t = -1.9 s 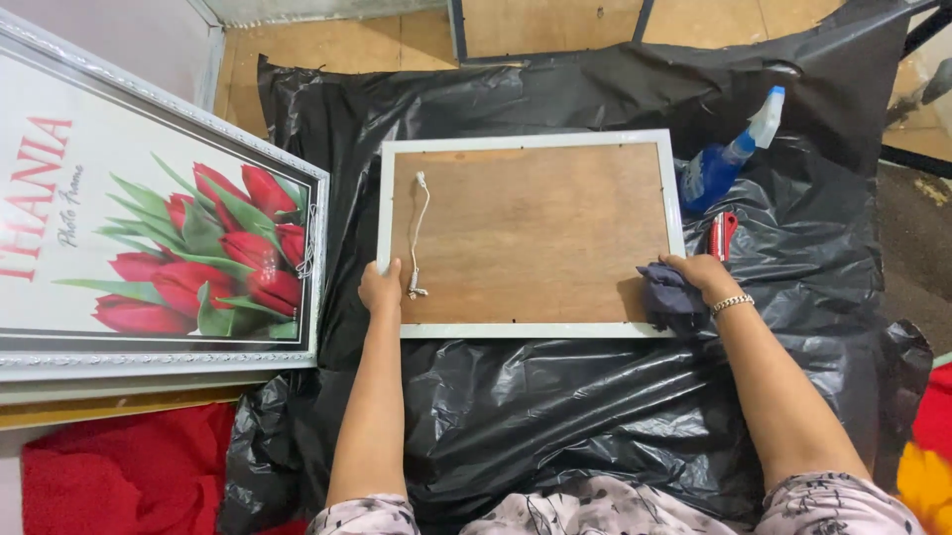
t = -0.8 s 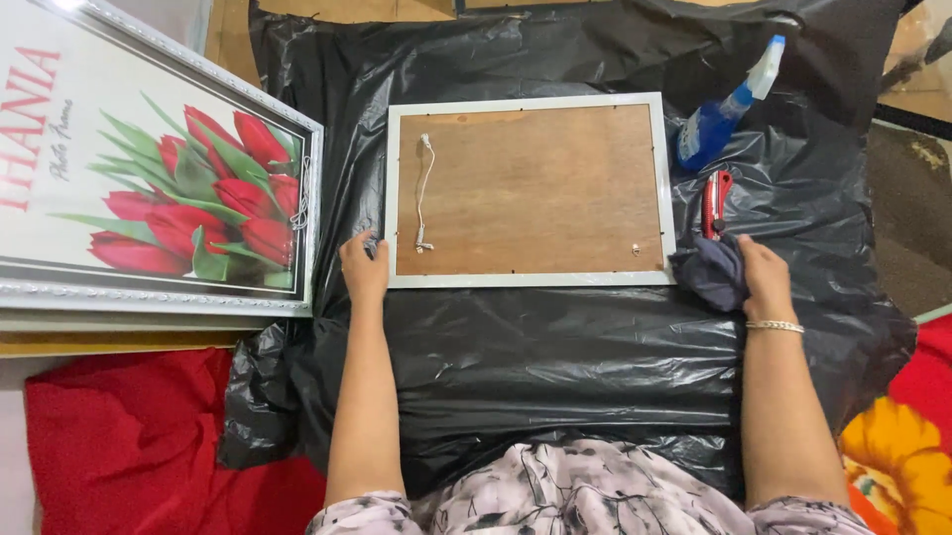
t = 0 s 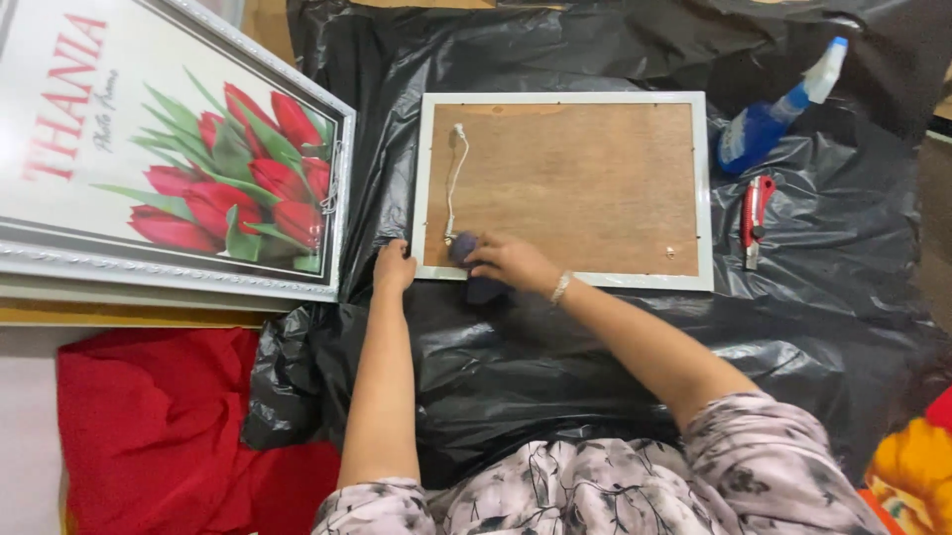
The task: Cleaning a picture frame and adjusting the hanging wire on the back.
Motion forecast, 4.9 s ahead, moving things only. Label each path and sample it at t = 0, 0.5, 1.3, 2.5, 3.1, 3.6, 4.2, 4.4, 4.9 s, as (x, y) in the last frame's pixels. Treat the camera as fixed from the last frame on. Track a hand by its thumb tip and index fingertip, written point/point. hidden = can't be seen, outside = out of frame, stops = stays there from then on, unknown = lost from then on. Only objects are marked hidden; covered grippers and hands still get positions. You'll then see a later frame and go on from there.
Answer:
dark purple-grey cloth: (478, 267) (500, 255) (418, 268) (729, 279) (699, 238) (702, 234) (685, 159) (684, 174) (692, 140)
left hand: (411, 257)/(403, 245) (404, 254)/(403, 255) (374, 230)/(399, 253) (415, 258)/(400, 254) stops
right hand: (472, 276)/(470, 262) (537, 285)/(518, 275) (434, 291)/(422, 272) (721, 268)/(721, 252) (704, 244)/(713, 233) (705, 227)/(720, 212) (689, 175)/(694, 149) (687, 191)/(694, 163) (698, 153)/(706, 136)

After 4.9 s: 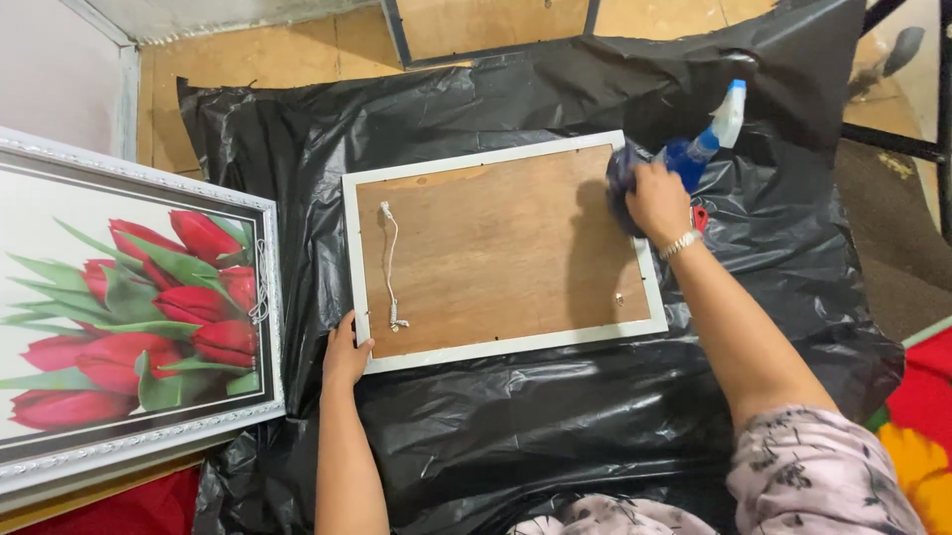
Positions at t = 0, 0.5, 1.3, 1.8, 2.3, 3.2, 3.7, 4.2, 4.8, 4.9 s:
dark purple-grey cloth: (625, 181) (605, 150) (507, 154) (575, 172) (466, 152) (405, 159) (358, 202) (354, 172) (334, 255) (337, 254)
left hand: (369, 338)/(350, 314) (371, 344)/(352, 318) (373, 341)/(354, 314) (372, 343)/(355, 314) (371, 341)/(355, 312) (368, 341)/(355, 312) (367, 343)/(355, 313) (375, 338)/(364, 299) (370, 341)/(379, 310) (379, 342)/(379, 304)
right hand: (633, 194)/(638, 175) (615, 154)/(609, 143) (511, 170)/(499, 153) (580, 174)/(586, 169) (463, 178)/(462, 156) (408, 171)/(411, 151) (370, 234)/(357, 221) (352, 196)/(347, 172) (344, 267)/(338, 255) (361, 286)/(340, 276)

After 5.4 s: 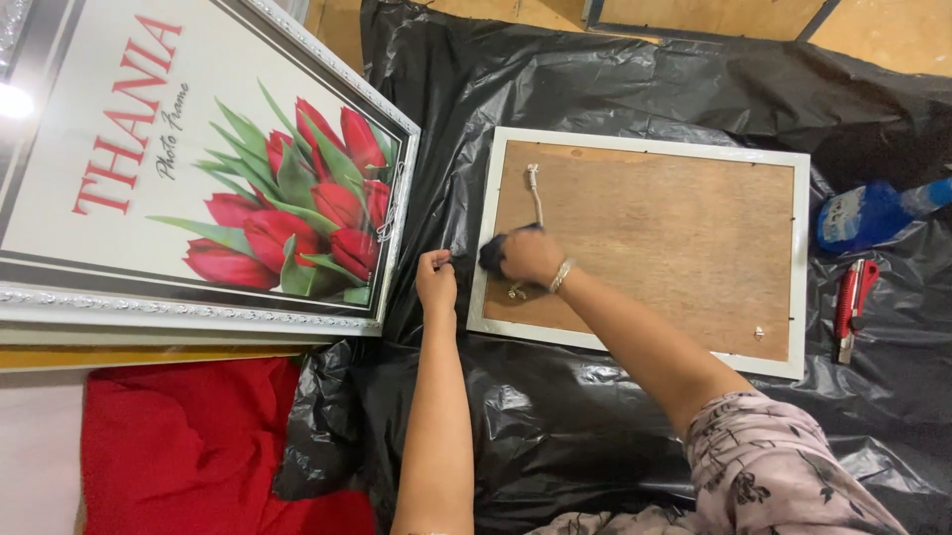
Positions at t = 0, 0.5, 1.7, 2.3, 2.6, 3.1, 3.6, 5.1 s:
dark purple-grey cloth: (498, 253) (479, 211) (532, 305) (546, 279) (604, 264) (653, 232) (593, 236) (709, 244)
left hand: (445, 266)/(447, 252) (439, 243)/(450, 250) (467, 256)/(459, 259) (483, 293)/(461, 279) (479, 291)/(461, 281) (480, 286)/(461, 269) (513, 294)/(516, 280) (521, 311)/(511, 255)
right hand: (506, 262)/(515, 256) (489, 248)/(473, 234) (561, 343)/(539, 333) (539, 331)/(515, 304) (618, 309)/(601, 288) (665, 271)/(664, 237) (623, 278)/(602, 249) (727, 281)/(714, 249)

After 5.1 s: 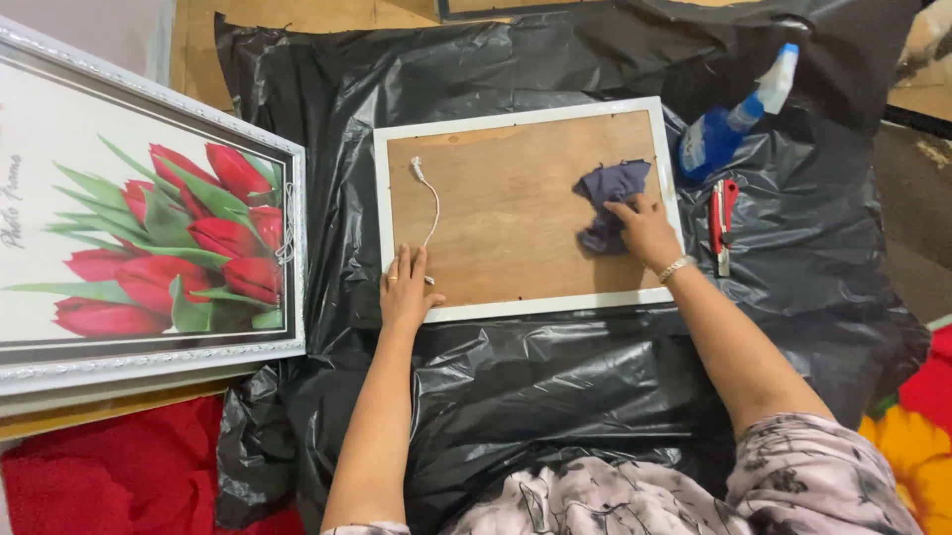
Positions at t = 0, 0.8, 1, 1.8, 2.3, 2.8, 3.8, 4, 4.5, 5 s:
dark purple-grey cloth: (611, 201) (719, 228) stops
white hanging cord: (436, 218) (436, 218) (436, 218) (426, 214) (412, 219) (401, 220) (405, 219) (404, 217) (413, 216) (411, 216)
left hand: (442, 300)/(421, 249) (330, 264)/(324, 255) (383, 255)/(378, 246) (418, 266)/(411, 267) (422, 275)/(416, 266) (412, 270)/(408, 267) (403, 271)/(407, 265) (420, 273)/(416, 267) (409, 270)/(408, 269) (401, 261)/(395, 255)
right hand: (627, 231)/(610, 204) (606, 250)/(603, 229) (520, 268)/(516, 255) (484, 286)/(493, 274) (487, 282)/(495, 272) (480, 280)/(489, 264) (479, 277)/(492, 263) (478, 276)/(493, 262) (435, 278)/(432, 260) (435, 273)/(422, 260)

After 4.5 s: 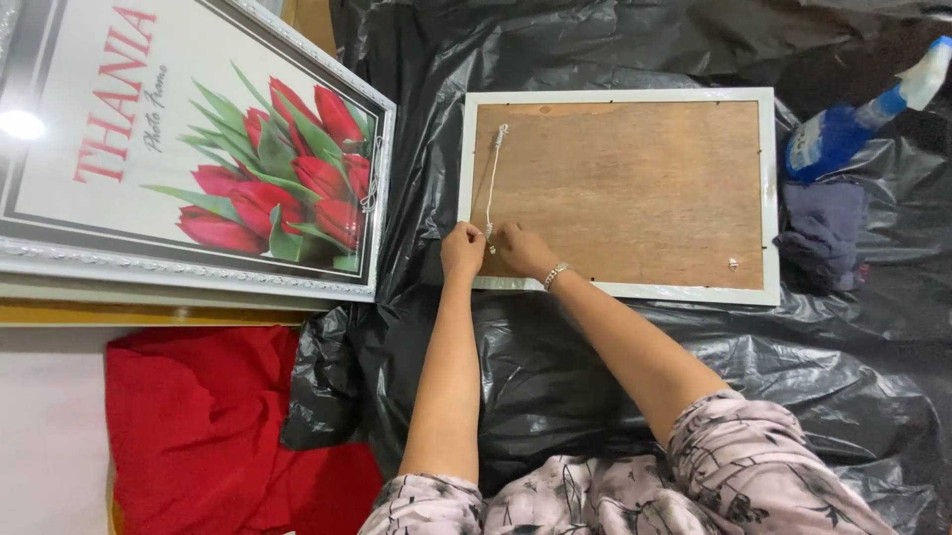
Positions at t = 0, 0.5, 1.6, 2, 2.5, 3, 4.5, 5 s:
left hand: (479, 238)/(478, 237) (472, 227)/(467, 221) (483, 234)/(488, 229) (482, 223)/(479, 225) (493, 236)/(491, 229) (490, 233)/(486, 222) (478, 230)/(472, 222) (490, 225)/(488, 227)

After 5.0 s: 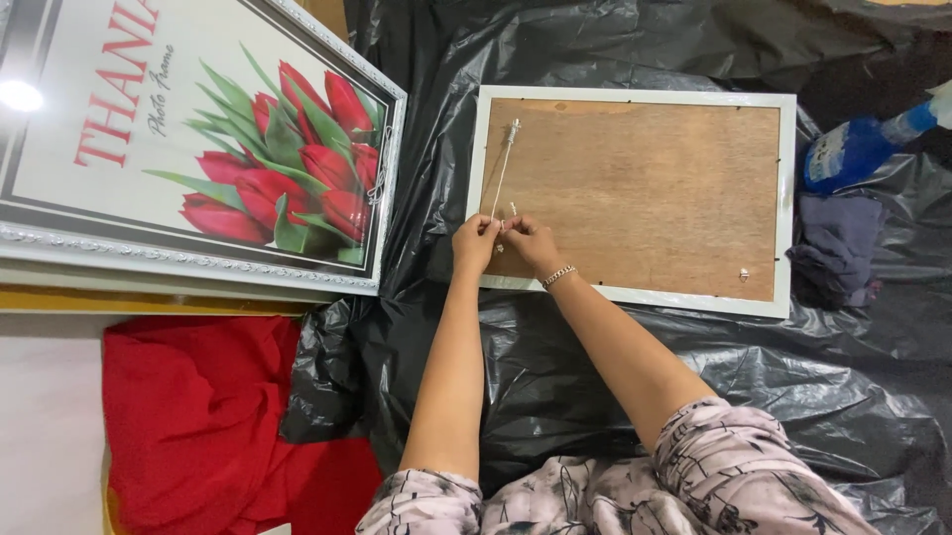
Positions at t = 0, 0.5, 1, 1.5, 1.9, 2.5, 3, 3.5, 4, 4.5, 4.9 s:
left hand: (498, 223)/(496, 225) (506, 243)/(504, 231) (504, 237)/(501, 232) (495, 232)/(488, 228) (494, 232)/(487, 228) (507, 238)/(498, 224) (499, 227)/(502, 226) (499, 226)/(483, 225) (497, 224)/(491, 226) (505, 228)/(501, 229) (506, 231)/(507, 233)
right hand: (500, 233)/(502, 230) (505, 235)/(499, 229) (510, 229)/(522, 218) (503, 237)/(500, 223) (504, 238)/(498, 228) (514, 232)/(509, 211) (522, 232)/(521, 210) (514, 237)/(510, 216) (505, 241)/(499, 225) (509, 241)/(500, 213) (507, 235)/(508, 233)

